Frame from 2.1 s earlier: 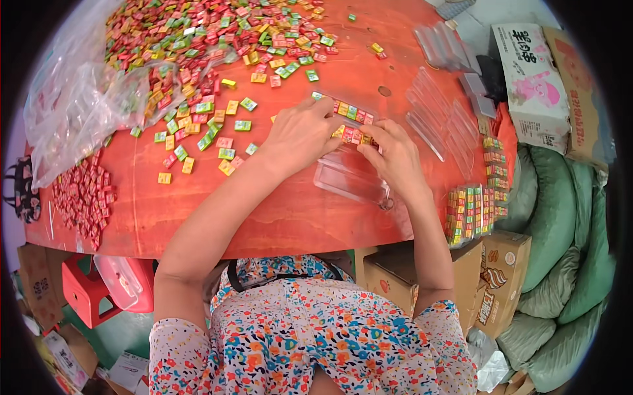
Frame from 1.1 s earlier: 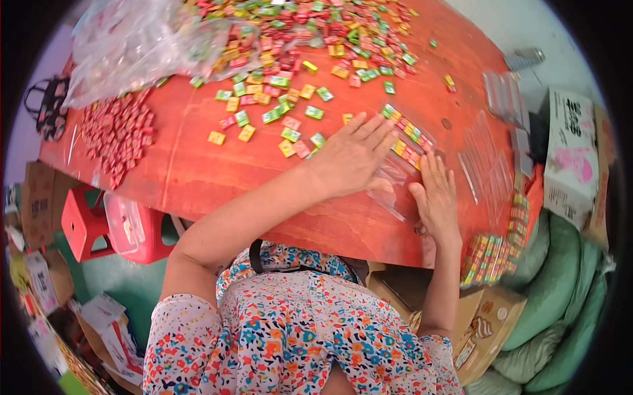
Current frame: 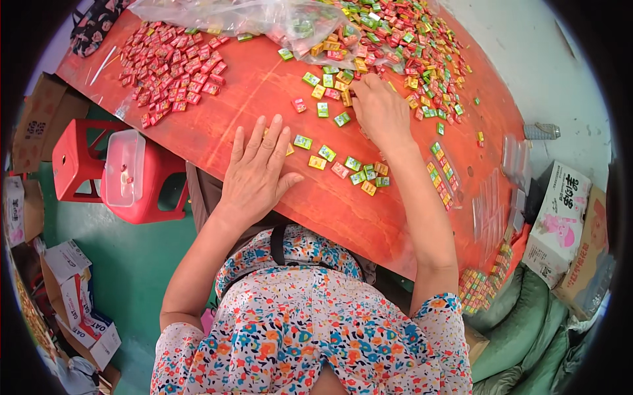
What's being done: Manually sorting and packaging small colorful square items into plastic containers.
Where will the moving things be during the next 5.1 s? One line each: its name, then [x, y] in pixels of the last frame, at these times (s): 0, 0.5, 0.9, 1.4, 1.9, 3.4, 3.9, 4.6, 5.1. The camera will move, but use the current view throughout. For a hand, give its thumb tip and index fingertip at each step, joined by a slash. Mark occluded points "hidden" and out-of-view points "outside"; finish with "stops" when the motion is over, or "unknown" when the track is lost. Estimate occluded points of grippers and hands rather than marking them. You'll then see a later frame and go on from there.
left hand: [294, 174]/[285, 127] [295, 163]/[299, 138] [280, 175]/[282, 143] [302, 190]/[295, 171] [310, 187]/[306, 165] [287, 191]/[278, 176] [294, 188]/[282, 168] [296, 193]/[292, 156] [294, 198]/[294, 162]
right hand: [355, 97]/[354, 88] [343, 145]/[349, 134] [328, 171]/[320, 153] [338, 188]/[331, 164] [328, 187]/[326, 165] [359, 175]/[358, 154] [361, 182]/[363, 155] [351, 182]/[348, 153] [352, 115]/[356, 103]

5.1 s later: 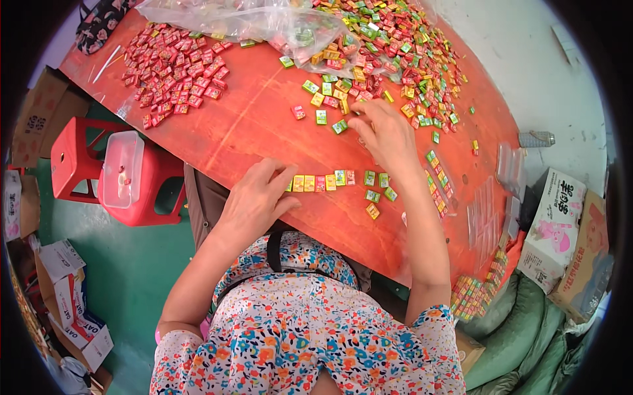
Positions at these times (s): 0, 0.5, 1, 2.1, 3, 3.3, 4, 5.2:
row of colorful candies: [322, 182] [322, 182] [323, 179] [307, 180] [329, 185] [407, 201] [426, 211] [429, 213]
yellow wrapped candy: [299, 183] [299, 183] [301, 180] [250, 139] [250, 139] [250, 139] [250, 139] hidden
left hand: [292, 202]/[293, 167] [294, 203]/[293, 168] [296, 192]/[299, 169] [281, 183]/[286, 163] [320, 193]/[316, 174] [395, 202]/[397, 189] [399, 230]/[425, 193] [317, 135]/[306, 81]
right hand: [350, 123]/[355, 111] [345, 104]/[350, 92] [340, 101]/[339, 97] [331, 178]/[311, 167] [341, 198]/[345, 178] [407, 215]/[419, 200] [418, 235]/[440, 217] [354, 142]/[371, 109]

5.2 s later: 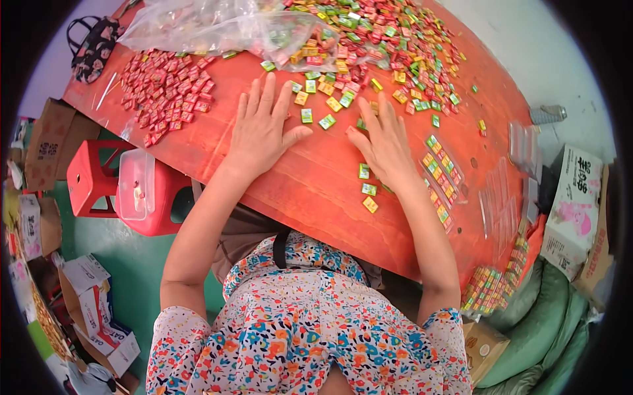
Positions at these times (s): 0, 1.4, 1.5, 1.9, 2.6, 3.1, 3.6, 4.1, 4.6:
row of colorful candies: hidden [309, 183] [312, 183] [312, 183] [312, 183] [312, 183] [310, 183] [314, 181] [381, 196]
left hand: [310, 134]/[290, 83] [305, 197]/[302, 166] [308, 196]/[306, 167] [301, 155]/[304, 137] [298, 164]/[290, 140] [301, 135]/[305, 120] [285, 200]/[276, 178] [299, 200]/[298, 170] [370, 201]/[370, 186]
right hand: [347, 137]/[361, 102] [333, 189]/[341, 180] [328, 192]/[340, 184] [342, 167]/[341, 155] [335, 156]/[342, 136] [345, 142]/[342, 127] [348, 191]/[342, 170] [332, 195]/[330, 170] [387, 215]/[397, 199]

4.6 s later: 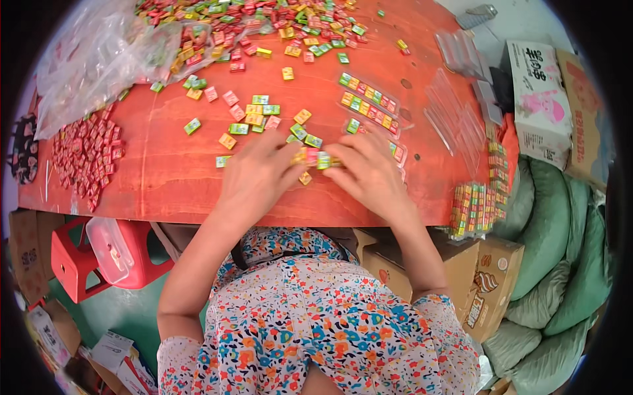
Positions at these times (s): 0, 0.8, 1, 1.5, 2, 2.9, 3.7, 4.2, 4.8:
clear plastic tray of candies: [368, 94] [368, 94] [368, 94] [368, 94] [368, 94] [368, 94] [358, 103] [428, 207] [447, 210]
clear plastic tray: [369, 113] [369, 113] [369, 113] [369, 113] [369, 113] [363, 115] [358, 102] [428, 206] [447, 210]
clear plastic tray: [378, 140] [378, 140] [378, 140] [378, 140] [377, 140] [362, 113] [357, 101] [428, 205] [448, 209]
clear plastic tray: [367, 168] [371, 166] [369, 169] [371, 167] [376, 156] [366, 111] [366, 101] [436, 206] [458, 207]
row of colorful candies: [313, 157] [370, 166] [367, 168] [372, 166] [377, 155] [366, 111] [366, 101] [437, 205] [458, 207]
left hand: [302, 166]/[296, 151] [355, 207]/[368, 145] [354, 215]/[366, 151] [341, 153]/[342, 130] [349, 138]/[341, 122] [346, 101]/[330, 86] [345, 76]/[331, 71] [433, 187]/[427, 166] [350, 177]/[361, 136]
right hand: [329, 173]/[331, 152] [365, 196]/[386, 158] [356, 204]/[375, 163] [410, 181]/[423, 164] [401, 167]/[406, 159] [387, 123]/[400, 117] [381, 115]/[384, 115] [431, 230]/[424, 226] [425, 235]/[404, 238]

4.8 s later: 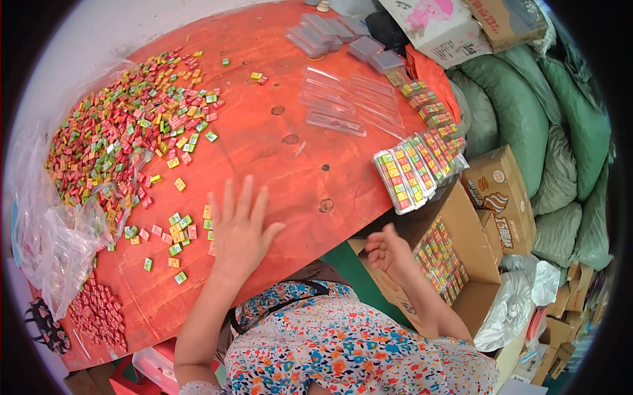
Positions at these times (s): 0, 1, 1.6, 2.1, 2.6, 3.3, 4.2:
clear plastic tray: [335, 123] [223, 167] [203, 187] stops
clear plastic tray: [328, 107] [234, 184] [216, 207] stops
clear plastic tray: hidden [235, 213] [207, 246] [179, 280] [179, 280] [179, 280] hidden
clear plastic tray: hidden [247, 235] [188, 304] stops
yellow wrapped candy: hidden hidden [203, 262] [203, 262] [220, 262] [153, 179] hidden
left hand: [278, 225]/[262, 189] [212, 236]/[188, 207] [203, 270]/[149, 269] [203, 301]/[176, 291] [200, 294]/[190, 296] [208, 275]/[190, 278] [196, 276]/[187, 278]
right hand: [387, 221]/[371, 234] [251, 201]/[233, 174] [161, 245]/[138, 234] [218, 266]/[198, 254] [223, 272]/[211, 260] [153, 194]/[145, 182] [199, 237]/[181, 228]

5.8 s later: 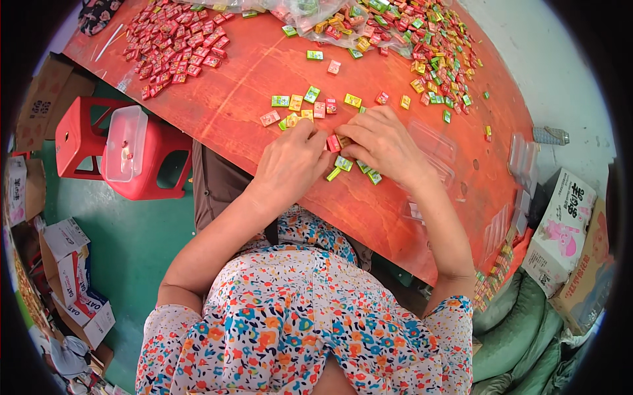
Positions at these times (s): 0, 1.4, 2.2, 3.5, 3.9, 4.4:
row of colorful candies: [333, 143] [327, 145] [318, 145] [379, 137] [428, 141] [423, 137]
left hand: [326, 153]/[324, 137] [301, 158]/[297, 140] [301, 165]/[297, 133] [359, 142]/[354, 132] [411, 141]/[412, 131] [402, 166]/[414, 129]
right hand: [347, 150]/[342, 132] [353, 134]/[356, 130] [323, 135]/[319, 113] [396, 150]/[398, 130] [436, 153]/[439, 136] [425, 165]/[435, 136]

